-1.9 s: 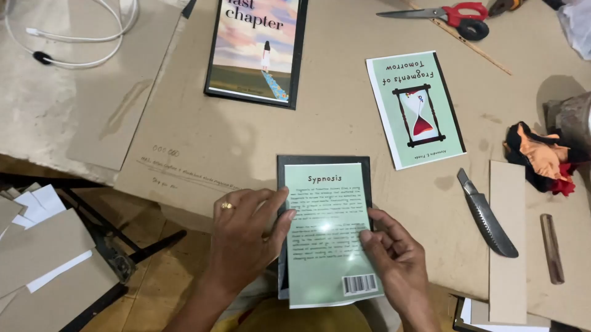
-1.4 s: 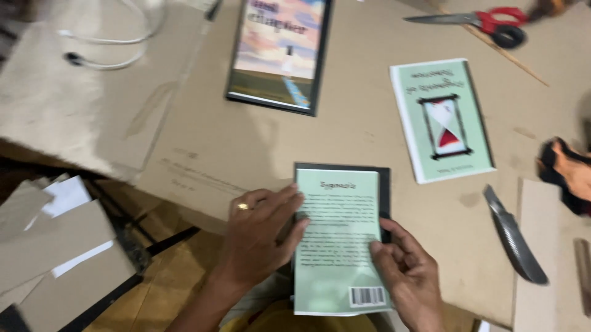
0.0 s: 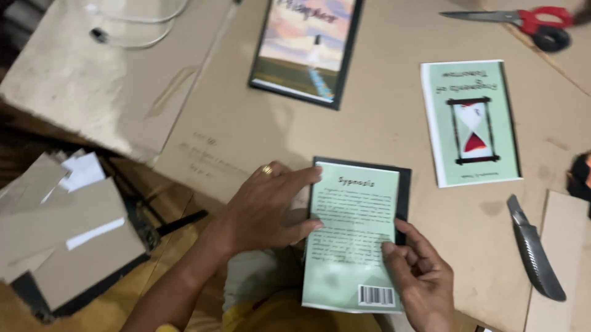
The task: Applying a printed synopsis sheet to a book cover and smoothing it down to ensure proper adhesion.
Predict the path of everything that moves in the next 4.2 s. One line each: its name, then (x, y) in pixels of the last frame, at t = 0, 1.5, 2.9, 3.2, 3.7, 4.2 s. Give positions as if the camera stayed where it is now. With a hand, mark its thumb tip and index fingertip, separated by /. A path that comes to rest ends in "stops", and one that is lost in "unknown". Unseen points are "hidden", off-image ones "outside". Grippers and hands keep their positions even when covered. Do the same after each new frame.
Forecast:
left hand: (317, 225)/(317, 175) (322, 236)/(331, 180) (312, 279)/(328, 185) (314, 276)/(329, 179) (314, 276)/(330, 180) (318, 277)/(332, 181)
right hand: (388, 247)/(395, 223) (394, 263)/(402, 231) (396, 290)/(406, 266) (379, 297)/(397, 262) (386, 313)/(387, 267) (389, 305)/(390, 265)

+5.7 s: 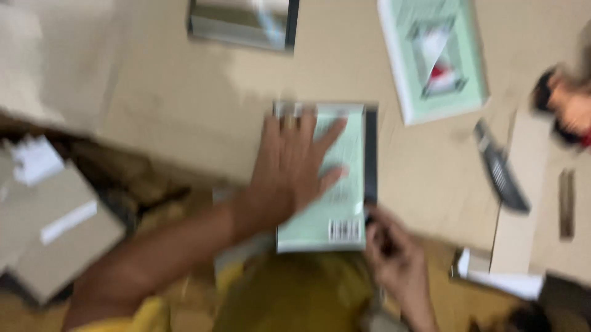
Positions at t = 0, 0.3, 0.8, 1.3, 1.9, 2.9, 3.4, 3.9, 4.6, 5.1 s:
left hand: (343, 170)/(342, 120) (344, 212)/(340, 115) (327, 223)/(341, 114) (332, 219)/(341, 118) (333, 216)/(339, 114) (331, 220)/(313, 122) (333, 221)/(315, 126) (333, 218)/(312, 126) (334, 225)/(313, 129) (333, 218)/(310, 128)
right hand: (371, 231)/(368, 210) (362, 238)/(370, 210) (364, 232)/(374, 211) (379, 236)/(378, 221) (363, 102)/(357, 98) (368, 111)/(364, 107) (364, 111)/(366, 113) (365, 111)/(365, 113) (366, 116)/(363, 116) (364, 118)/(363, 114)

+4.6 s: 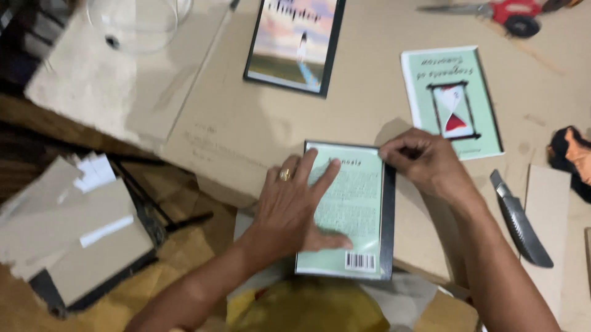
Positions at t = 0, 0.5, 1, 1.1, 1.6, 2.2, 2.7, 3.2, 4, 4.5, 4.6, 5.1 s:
left hand: (349, 250)/(335, 161) (347, 244)/(333, 160) (345, 245)/(332, 160) (345, 244)/(333, 159) (343, 246)/(333, 159) (340, 246)/(333, 161) (343, 239)/(330, 161) (313, 245)/(321, 162) (307, 248)/(320, 160) (344, 229)/(336, 159) (345, 231)/(337, 159) (345, 234)/(346, 161)

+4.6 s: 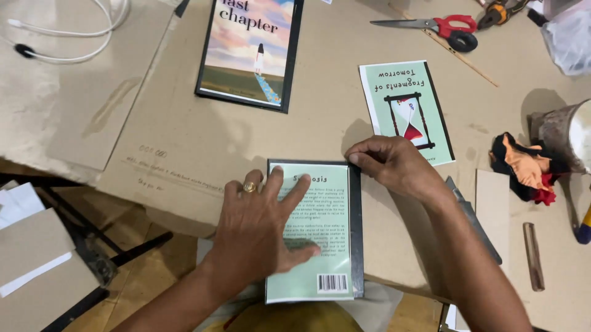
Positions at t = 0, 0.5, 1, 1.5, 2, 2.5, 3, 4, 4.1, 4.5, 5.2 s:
left hand: (318, 252)/(304, 177) (318, 254)/(314, 178) (319, 254)/(313, 178) (318, 253)/(311, 177) (319, 249)/(292, 180) (321, 250)/(291, 176) (315, 249)/(287, 177) (340, 304)/(328, 239) (342, 303)/(330, 241) (331, 288)/(326, 250) (327, 276)/(318, 261)
right hand: (352, 158)/(346, 162) (346, 160)/(346, 167) (341, 158)/(338, 161) (356, 157)/(344, 165) (273, 157)/(270, 158) (281, 155)/(284, 160) (373, 152)/(366, 158) (368, 311)/(368, 302) (370, 315)/(367, 305) (368, 313)/(365, 305) (346, 300)/(369, 254)

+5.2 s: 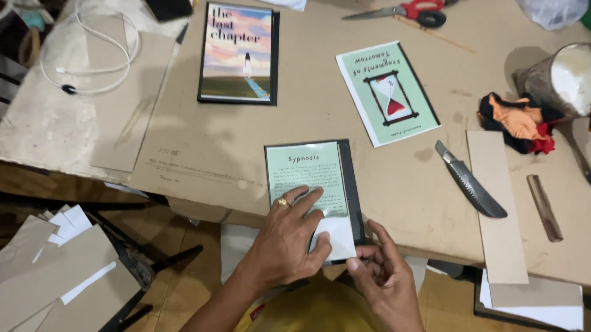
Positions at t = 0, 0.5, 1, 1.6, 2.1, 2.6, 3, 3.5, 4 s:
green printed synopsis sheet: (307, 203) (305, 201) (316, 202) (331, 214) (231, 290) (93, 247) (319, 208) (459, 192) (521, 230)
plain black hardcover book: (314, 201) (314, 201) (314, 201) (314, 201) (314, 201) (314, 201) (314, 201) (314, 201) (334, 197)
white backing paper: (336, 238) (335, 241) (326, 253) (348, 261) (378, 277) (511, 169) (493, 152) stops
left hand: (325, 235)/(318, 226) (327, 239)/(311, 239) (305, 244)/(284, 255) (323, 261)/(320, 258) (167, 275)/(173, 276) (107, 277)/(89, 225) (330, 245)/(324, 222) outside/(403, 228) (305, 203)/(293, 167)
right hand: (350, 260)/(370, 220) (342, 255)/(335, 254) (349, 262)/(343, 275) (363, 262)/(360, 286) (425, 283)/(410, 284) (555, 221)/outside (341, 273)/(393, 245) (512, 248)/(532, 235) (521, 273)/(522, 279)

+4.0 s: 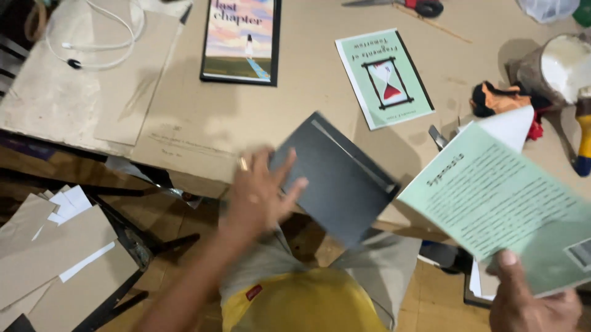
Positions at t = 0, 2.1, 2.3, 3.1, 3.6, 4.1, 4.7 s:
green printed synopsis sheet: (508, 210) (364, 181) (369, 205) (363, 199) (359, 197) (358, 197) (349, 194)
plain black hardcover book: (331, 179) (349, 175) stops
left hand: (303, 181)/(292, 148) (310, 175)/(305, 179) (312, 171)/(306, 165) (312, 166)/(313, 143) stops

